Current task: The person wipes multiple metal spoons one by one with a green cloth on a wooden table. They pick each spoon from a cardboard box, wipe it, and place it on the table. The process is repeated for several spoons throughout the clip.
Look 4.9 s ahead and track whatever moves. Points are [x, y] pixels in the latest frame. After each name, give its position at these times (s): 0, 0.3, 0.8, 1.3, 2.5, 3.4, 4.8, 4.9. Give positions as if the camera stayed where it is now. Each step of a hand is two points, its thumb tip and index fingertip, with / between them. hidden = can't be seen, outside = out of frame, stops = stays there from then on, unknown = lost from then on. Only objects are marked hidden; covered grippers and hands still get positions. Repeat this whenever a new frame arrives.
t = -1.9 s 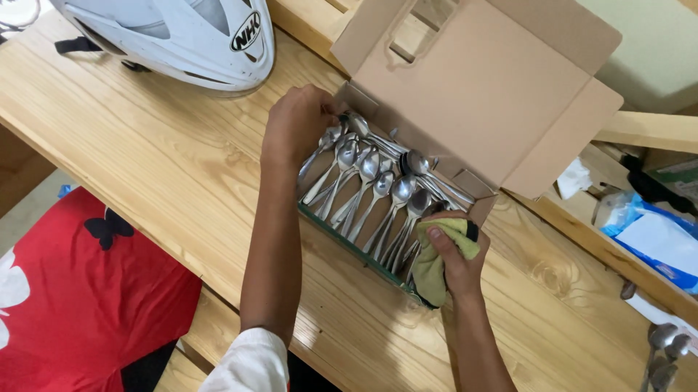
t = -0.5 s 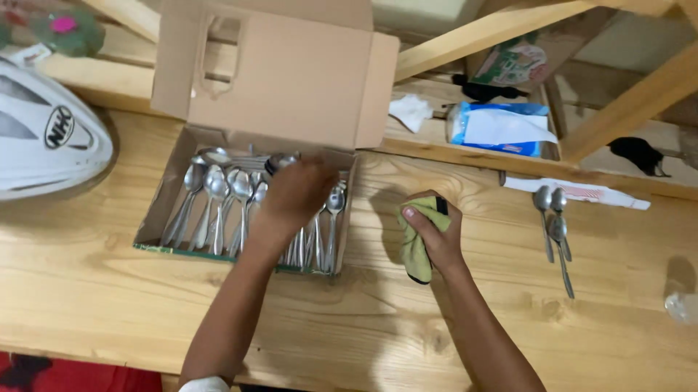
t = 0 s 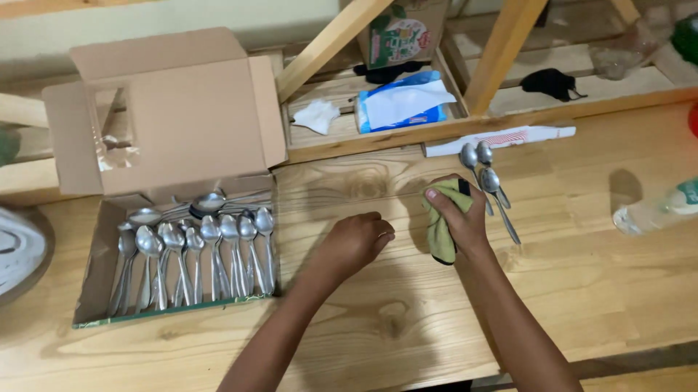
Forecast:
green cloth with black trim: [443, 221] [487, 215] [521, 201] [524, 194] [360, 209] [348, 209] [342, 220] [341, 213]
metal spoon: [476, 173] [476, 173] [476, 173] [468, 177] [338, 208] [338, 227] [332, 227] [331, 228]
left hand: [387, 234]/[387, 234] [437, 217]/[437, 216] [463, 167]/[459, 166] [465, 166]/[458, 165] [318, 186]/[321, 186] [341, 209]/[332, 191] [330, 224]/[330, 194] [332, 223]/[333, 192]
right hand: [428, 192]/[430, 190] [473, 182]/[474, 185] [523, 174]/[524, 174] [528, 168]/[527, 162] [346, 183]/[344, 182] [337, 186]/[345, 181] [334, 202]/[341, 202] [338, 194]/[344, 194]

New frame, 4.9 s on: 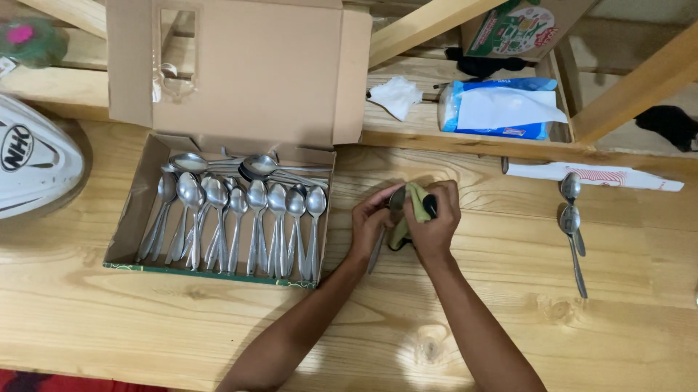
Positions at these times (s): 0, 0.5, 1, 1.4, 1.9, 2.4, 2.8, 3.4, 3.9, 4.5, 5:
green cloth with black trim: [410, 215] [405, 216] [403, 221] [413, 210] [415, 209] [398, 224] [395, 226] [382, 261] [381, 252] [380, 251] [402, 225]
metal spoon: [385, 222] [382, 223] [381, 223] [385, 217] [390, 213] [385, 205] [384, 206] [384, 202] [385, 199] [383, 200] [390, 208]
left hand: [392, 220]/[400, 185] [388, 221]/[394, 186] [385, 225]/[394, 188] [389, 218]/[400, 182] [375, 196]/[405, 183] [360, 194]/[394, 184] [355, 193]/[392, 182] [344, 190]/[389, 182] [342, 189]/[390, 180] [346, 189]/[388, 181] [376, 199]/[399, 180]
right hand: [412, 192]/[420, 194] [402, 193]/[406, 191] [395, 200]/[407, 200] [413, 190]/[422, 187] [413, 190]/[424, 185] [388, 206]/[392, 196] [384, 209]/[390, 202] [362, 250]/[373, 241] [362, 232]/[373, 231] [363, 232]/[371, 230] [391, 209]/[400, 199]

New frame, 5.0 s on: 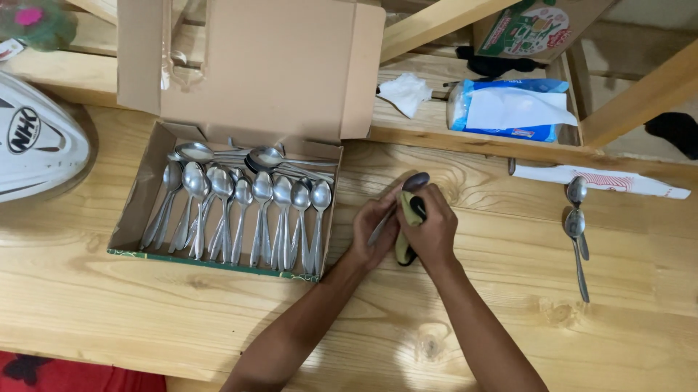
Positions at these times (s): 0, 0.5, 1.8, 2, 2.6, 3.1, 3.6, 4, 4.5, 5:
green cloth with black trim: [409, 222] [385, 257] [425, 209] [418, 213] [417, 219] [423, 216] [424, 209] [395, 243] [390, 247] [388, 255]
left hand: [384, 195]/[407, 177] [365, 193]/[399, 177] [393, 227]/[407, 189] [394, 229]/[410, 182] [395, 231]/[416, 185] [398, 233]/[416, 187] [392, 230]/[410, 192] [366, 199]/[398, 186] [356, 190]/[399, 185] [354, 185]/[402, 181]
right hand: [399, 205]/[408, 195] [363, 243]/[373, 238] [424, 190]/[438, 190] [411, 190]/[422, 190] [413, 197]/[424, 197] [421, 195]/[434, 198] [423, 189]/[435, 184] [376, 224]/[387, 220] [374, 227]/[385, 229] [369, 238]/[379, 238]

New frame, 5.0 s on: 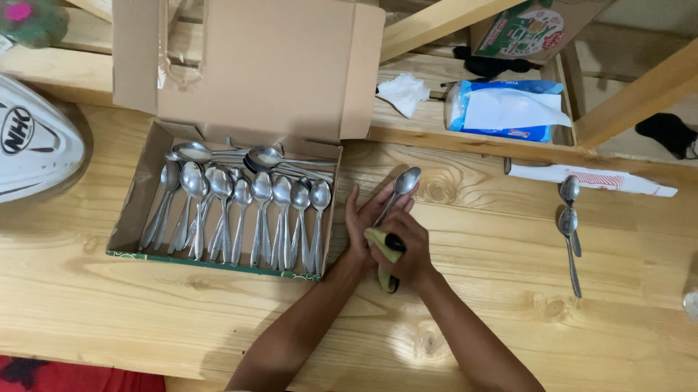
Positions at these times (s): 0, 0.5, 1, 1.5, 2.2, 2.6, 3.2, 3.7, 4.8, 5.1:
green cloth with black trim: [387, 253] [401, 231] [421, 211] [420, 218] [428, 209] [421, 211] [425, 212] [433, 206] stops
metal spoon: [394, 198] [399, 200] [401, 213] [403, 208] [404, 210] [403, 215] [403, 210] [404, 210] [409, 217] [409, 213]
left hand: [352, 183]/[400, 179] [377, 194]/[399, 185] [404, 232]/[417, 186] [396, 228]/[412, 186] [401, 231]/[417, 184] [400, 232]/[415, 184] [398, 231]/[409, 182] [405, 232]/[403, 176] [406, 237]/[415, 178] [405, 232]/[406, 172]
right hand: [369, 236]/[378, 235] [391, 211]/[397, 207] [420, 192]/[433, 190] [416, 195]/[427, 193] [428, 192]/[441, 194] [416, 191]/[425, 190] [422, 189]/[434, 188] [435, 183]/[445, 179] [432, 186]/[438, 179] [439, 188]/[441, 181]

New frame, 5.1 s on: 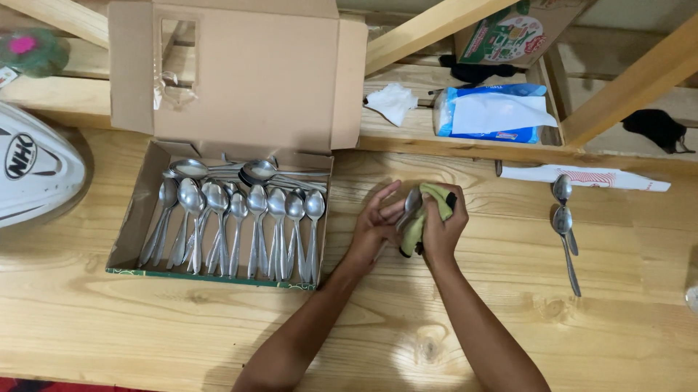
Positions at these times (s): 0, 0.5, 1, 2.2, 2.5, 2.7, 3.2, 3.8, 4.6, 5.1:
green cloth with black trim: [425, 215] [421, 214] [416, 217] [411, 220] [408, 220] [407, 220] [407, 221] [406, 223] [408, 219] [410, 214]
left hand: [397, 240]/[396, 182] [400, 248]/[406, 189] [395, 242]/[396, 183] [391, 236]/[385, 181] [399, 237]/[394, 183] [400, 239]/[396, 184] [394, 236]/[383, 180] [393, 233]/[378, 179] [390, 231]/[379, 179] [375, 209]/[384, 181]
right hand: [428, 195]/[429, 189] [417, 200]/[421, 191] [414, 199]/[417, 191] [409, 200]/[410, 189] [400, 205]/[402, 195] [397, 208]/[400, 197] [401, 205]/[403, 193] [399, 207]/[401, 196] [404, 202]/[409, 193] [399, 196]/[415, 188]

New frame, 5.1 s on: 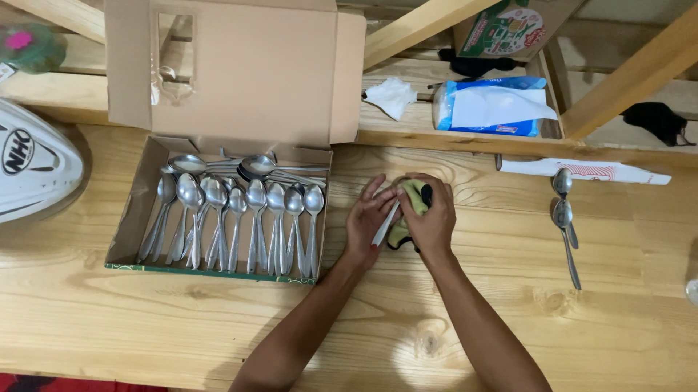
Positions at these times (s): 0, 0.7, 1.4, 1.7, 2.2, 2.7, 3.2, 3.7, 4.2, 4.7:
green cloth with black trim: [409, 209] [403, 212] [398, 218] [384, 235] [386, 231] [382, 237] [384, 243] [395, 225] [409, 212] [408, 212]
metal spoon: [389, 217] [386, 204] [385, 200] [383, 198] [380, 196] [383, 197] [382, 198] [387, 198] stops
left hand: [374, 204]/[383, 176] [356, 190]/[381, 172] [346, 192]/[379, 174] [345, 192]/[375, 173] [344, 190]/[376, 171] [343, 193]/[372, 170] [341, 193]/[369, 167] [351, 192]/[374, 168] [367, 194]/[377, 170] [364, 192]/[374, 170]
right hand: [397, 191]/[414, 183] [390, 194]/[402, 189] [391, 196]/[400, 193] [367, 218]/[375, 215] [374, 213]/[383, 209] [367, 218]/[370, 214] [368, 223]/[370, 218] [385, 203]/[388, 198] [404, 188]/[414, 180] [402, 190]/[413, 186]

